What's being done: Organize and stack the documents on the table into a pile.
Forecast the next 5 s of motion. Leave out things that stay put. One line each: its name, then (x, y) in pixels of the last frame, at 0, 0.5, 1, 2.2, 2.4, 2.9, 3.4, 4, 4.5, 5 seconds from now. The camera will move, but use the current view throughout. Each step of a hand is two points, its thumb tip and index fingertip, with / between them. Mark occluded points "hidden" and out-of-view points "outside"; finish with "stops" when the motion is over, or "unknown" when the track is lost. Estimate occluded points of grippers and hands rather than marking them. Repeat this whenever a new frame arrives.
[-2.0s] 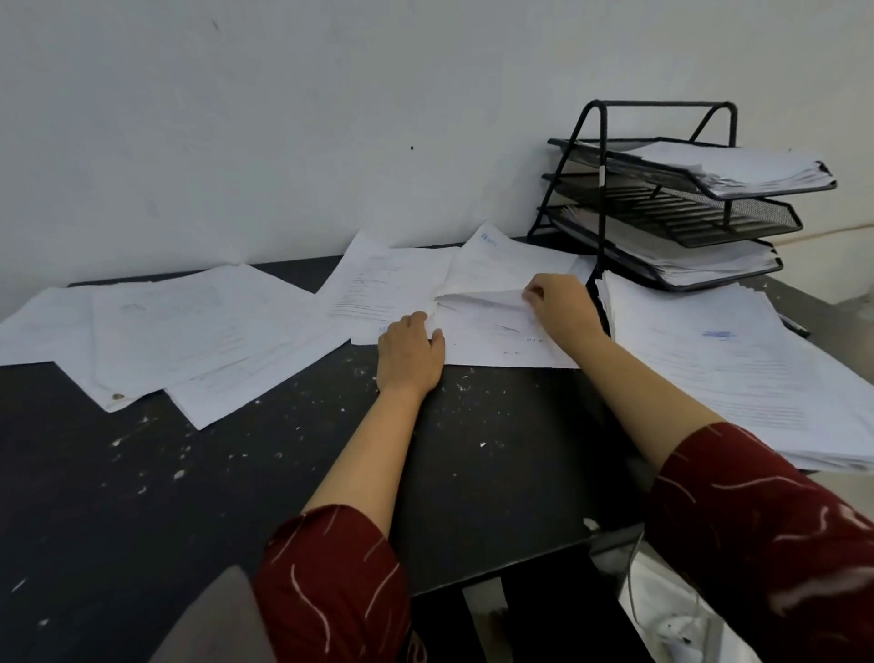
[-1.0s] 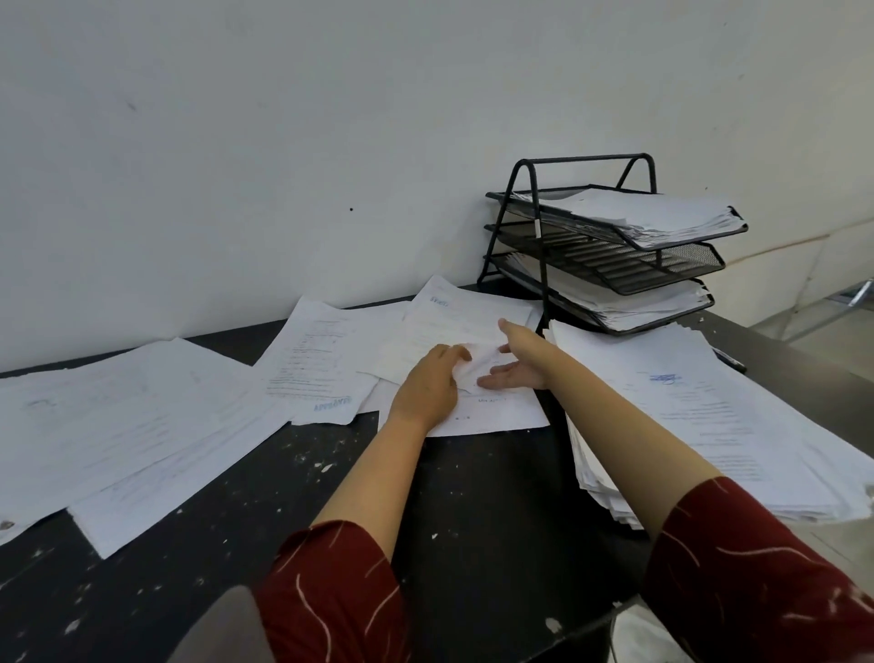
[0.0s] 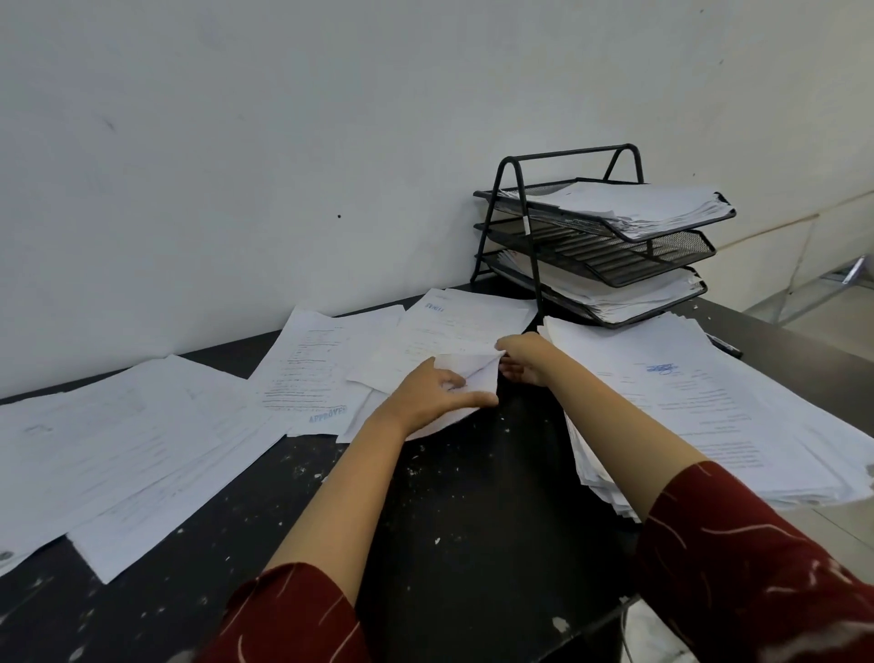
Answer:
thin bunch of stamped white papers: (451, 349) (445, 344) (445, 334) (497, 240) (489, 240) (410, 223) (400, 277) (394, 290) (395, 290) (403, 295)
left hand: (499, 392)/(473, 381) (415, 368)/(399, 366) (419, 360)/(403, 331) (384, 368)/(374, 366) (353, 313)/(389, 348) (334, 260)/(320, 237) (324, 259)/(307, 229) (318, 253)/(279, 216) (332, 297)/(310, 275) (345, 343)/(342, 326)
right hand: (498, 349)/(500, 353) (500, 353)/(503, 357) (500, 369)/(501, 363) (550, 261)/(553, 236) (545, 271)/(549, 248) (463, 273)/(466, 244) (459, 260)/(469, 225) (457, 264)/(472, 220) (448, 297)/(459, 265) (449, 300)/(456, 288)

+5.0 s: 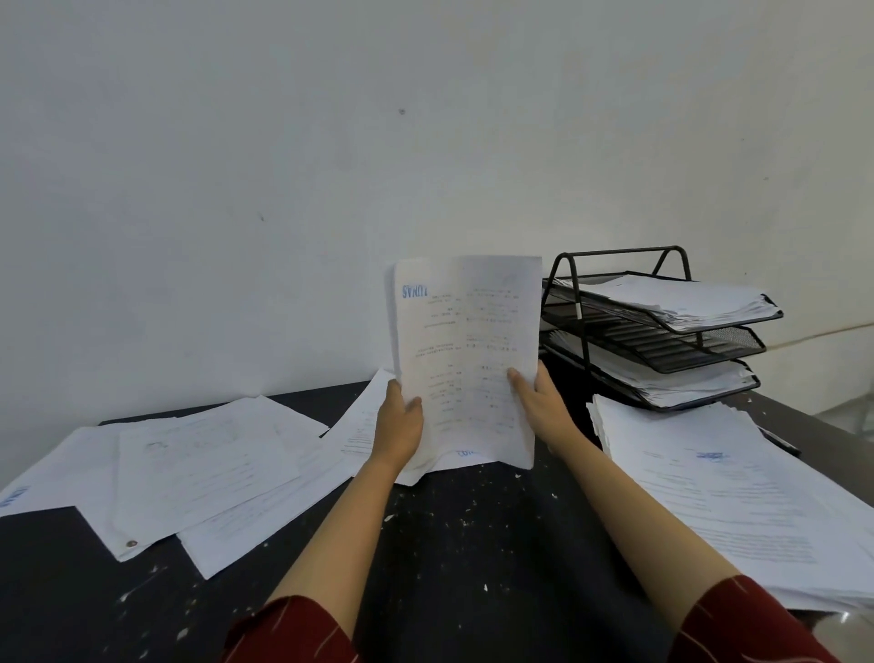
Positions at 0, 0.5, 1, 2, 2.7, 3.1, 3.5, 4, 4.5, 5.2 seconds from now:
thin bunch of stamped white papers: (467, 362) (548, 417) (705, 505) (647, 478) stops
bunch of printed white papers: (365, 421) (365, 421) (365, 421) (420, 428) (418, 422) (410, 426) (415, 413) (443, 377) (453, 383) (378, 475)
loose white sheets with blue stamps: (184, 472) (184, 472) (184, 472) (184, 472) (184, 472) (184, 472) (204, 473) (295, 458) (336, 495) (246, 481)
left hand: (417, 398)/(414, 384) (480, 400)/(474, 388) (595, 477)/(589, 464) (440, 469)/(404, 435) (393, 436)/(398, 437) (437, 454)/(443, 457) (252, 459)/(223, 439) (349, 488)/(335, 463) (324, 477)/(273, 472) (342, 457)/(326, 466)
right hand: (508, 370)/(514, 360) (592, 391)/(596, 378) (743, 476)/(748, 470) (532, 430)/(531, 418) (473, 447)/(477, 440) (449, 435)/(463, 424) (470, 446)/(480, 417) (492, 412)/(513, 391) (505, 423)/(516, 400) (446, 474)/(446, 447)

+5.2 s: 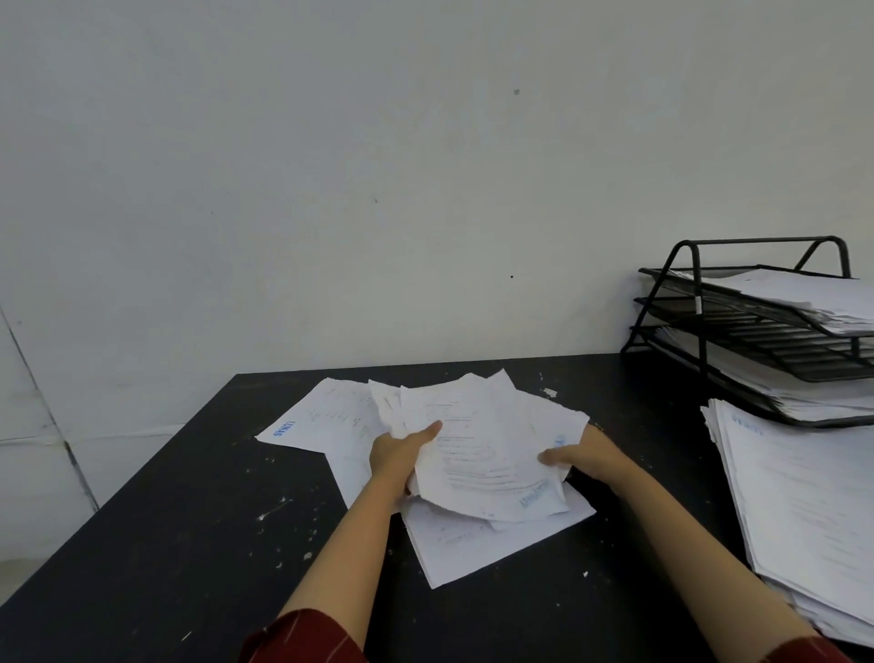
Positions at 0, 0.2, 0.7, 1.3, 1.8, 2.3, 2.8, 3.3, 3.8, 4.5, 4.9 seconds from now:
bunch of printed white papers: (485, 446) (477, 449) (498, 443) (544, 418) (544, 422) (542, 424) (535, 428) (539, 442) (600, 453) hidden hidden
loose white sheets with blue stamps: (362, 437) (362, 437) (362, 437) (420, 461) (414, 464) (401, 458) (392, 381) (390, 350) (499, 476) (473, 472) (374, 485)
single typed white sheet: hidden hidden hidden hidden hidden hidden hidden hidden hidden (348, 437) (480, 424)
left hand: (440, 428)/(423, 435) (439, 449)/(426, 436) (458, 434)/(464, 429) (428, 451)/(383, 449) (371, 438)/(355, 435) (352, 437)/(339, 437) (350, 345)/(322, 328) (309, 302)/(285, 302) (453, 404)/(426, 403) (431, 426)/(432, 419) (333, 442)/(337, 434)
right hand: (540, 459)/(541, 432) (530, 422)/(531, 430) (529, 429)/(535, 423) (581, 425)/(592, 414) (583, 427)/(595, 418) (580, 430)/(591, 420) (575, 429)/(584, 418) (568, 429)/(577, 414) (582, 383)/(572, 395) (513, 409)/(517, 413) (492, 431)/(545, 421)

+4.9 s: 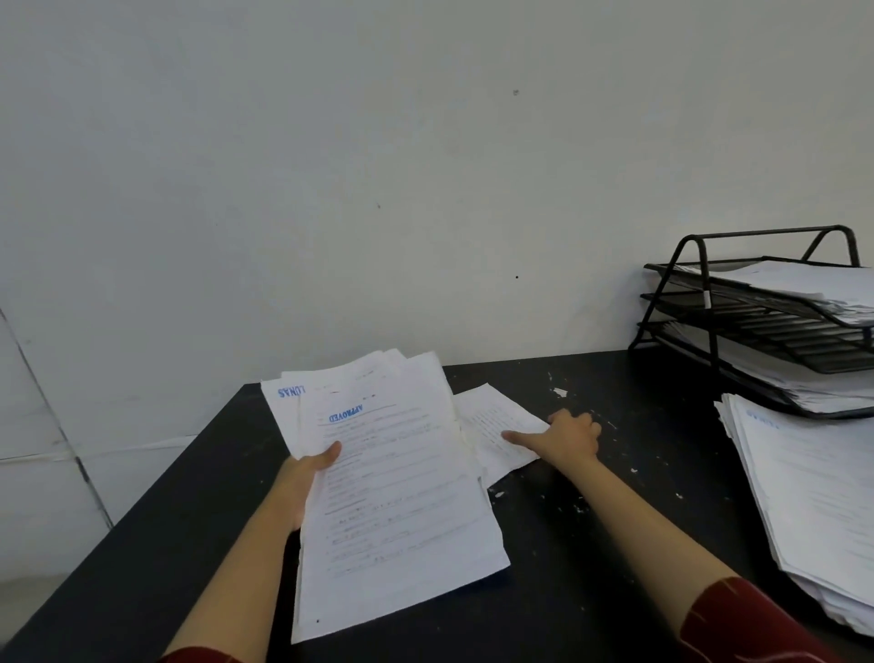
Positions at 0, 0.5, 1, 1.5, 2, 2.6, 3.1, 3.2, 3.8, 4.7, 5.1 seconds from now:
loose white sheets with blue stamps: (389, 492) (396, 498) (431, 486) (469, 490) (471, 483) (498, 308) (497, 347) (496, 354) (496, 359) (500, 362) (502, 352)
single typed white sheet: (492, 427) (496, 414) (607, 364) (474, 407) (449, 441) hidden hidden hidden hidden hidden hidden
left hand: (346, 450)/(349, 442) (349, 456)/(348, 446) (363, 460)/(365, 447) (399, 445)/(400, 440) (415, 447)/(400, 438) (459, 303)/(443, 285) (474, 297)/(444, 279) (469, 282)/(422, 263) (449, 326)/(423, 310) (443, 345)/(426, 320) (454, 354)/(427, 315)
right hand: (504, 433)/(557, 421) (511, 445)/(538, 421) (615, 386)/(642, 375) (512, 416)/(514, 418) (498, 439)/(490, 475) (557, 297)/(569, 285) (553, 331)/(563, 294) (556, 324)/(567, 287) (552, 354)/(557, 318) (552, 361)/(570, 321) (559, 369)/(572, 325)

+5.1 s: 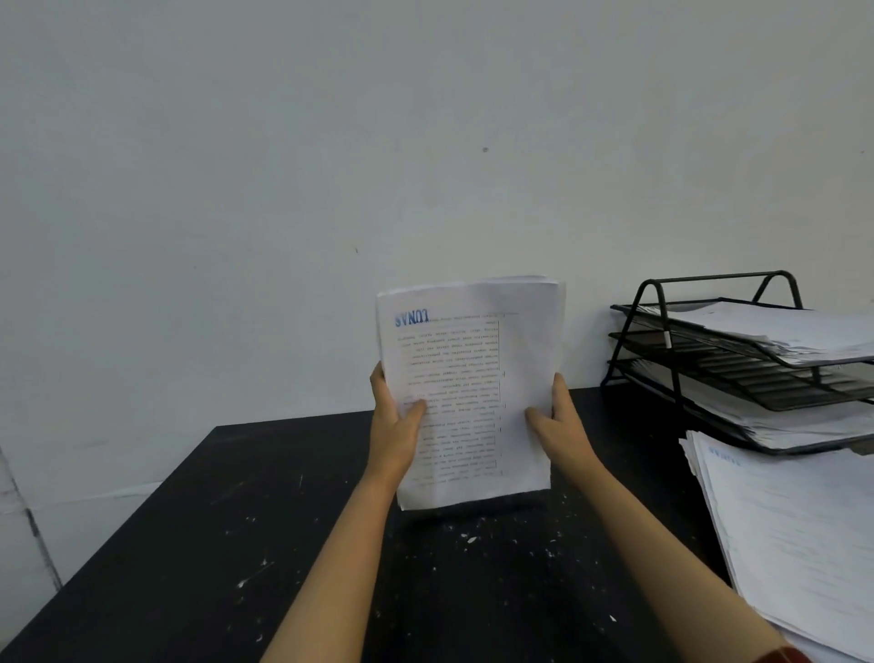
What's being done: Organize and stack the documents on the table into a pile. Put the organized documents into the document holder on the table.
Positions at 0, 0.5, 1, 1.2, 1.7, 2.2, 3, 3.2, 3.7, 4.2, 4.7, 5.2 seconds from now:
loose white sheets with blue stamps: (472, 394) (474, 390) (540, 420) (614, 444) (814, 527) (863, 558) hidden hidden hidden hidden hidden hidden
thick stack of white documents: (792, 547) (792, 547) (792, 547) (792, 547) (792, 547) (792, 547) outside outside outside outside outside outside
left hand: (425, 396)/(399, 359) (419, 418)/(415, 393) (481, 416)/(478, 398) (550, 433)/(541, 421) (713, 506)/(693, 489) (767, 532)/(737, 506) (843, 524)/(805, 523) (873, 471)/outside outside/(826, 512) (818, 461)/(796, 504) (704, 423)/(736, 439) (666, 515)/(675, 496)
right hand: (528, 411)/(540, 367) (525, 411)/(534, 384) (594, 394)/(596, 384) (675, 415)/(682, 404) outside outside outside outside outside outside outside (861, 492)/(852, 505)

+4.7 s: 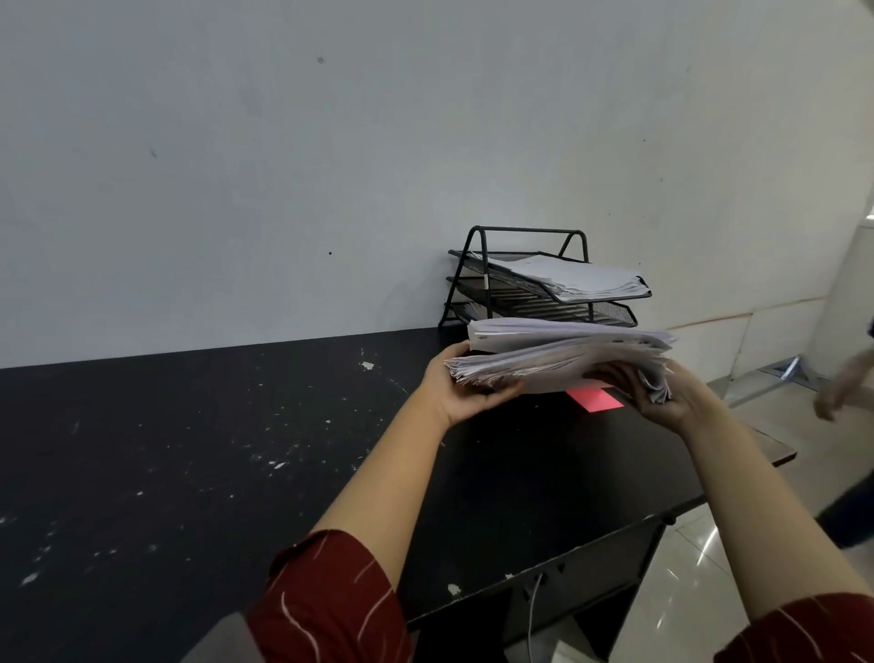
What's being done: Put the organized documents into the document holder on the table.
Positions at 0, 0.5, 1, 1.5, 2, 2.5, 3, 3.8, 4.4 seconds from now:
thick stack of white documents: (560, 358) (508, 410) (328, 426) (260, 341) (270, 315) (269, 326) (285, 306) (282, 320) (251, 310)
left hand: (486, 344)/(511, 357) (443, 419)/(459, 405) (298, 380)/(314, 388) (235, 335)/(238, 311) (250, 280)/(216, 254) (245, 273)/(206, 240) (260, 311)/(233, 294) (266, 333)/(247, 322) (238, 275)/(168, 228)
right hand: (625, 355)/(602, 370) (573, 388)/(570, 399) (431, 417)/(422, 389) (346, 331)/(373, 300) (338, 297)/(375, 265) (366, 307)/(384, 267) (368, 341)/(397, 300) (345, 355)/(364, 326) (353, 264)/(386, 214)

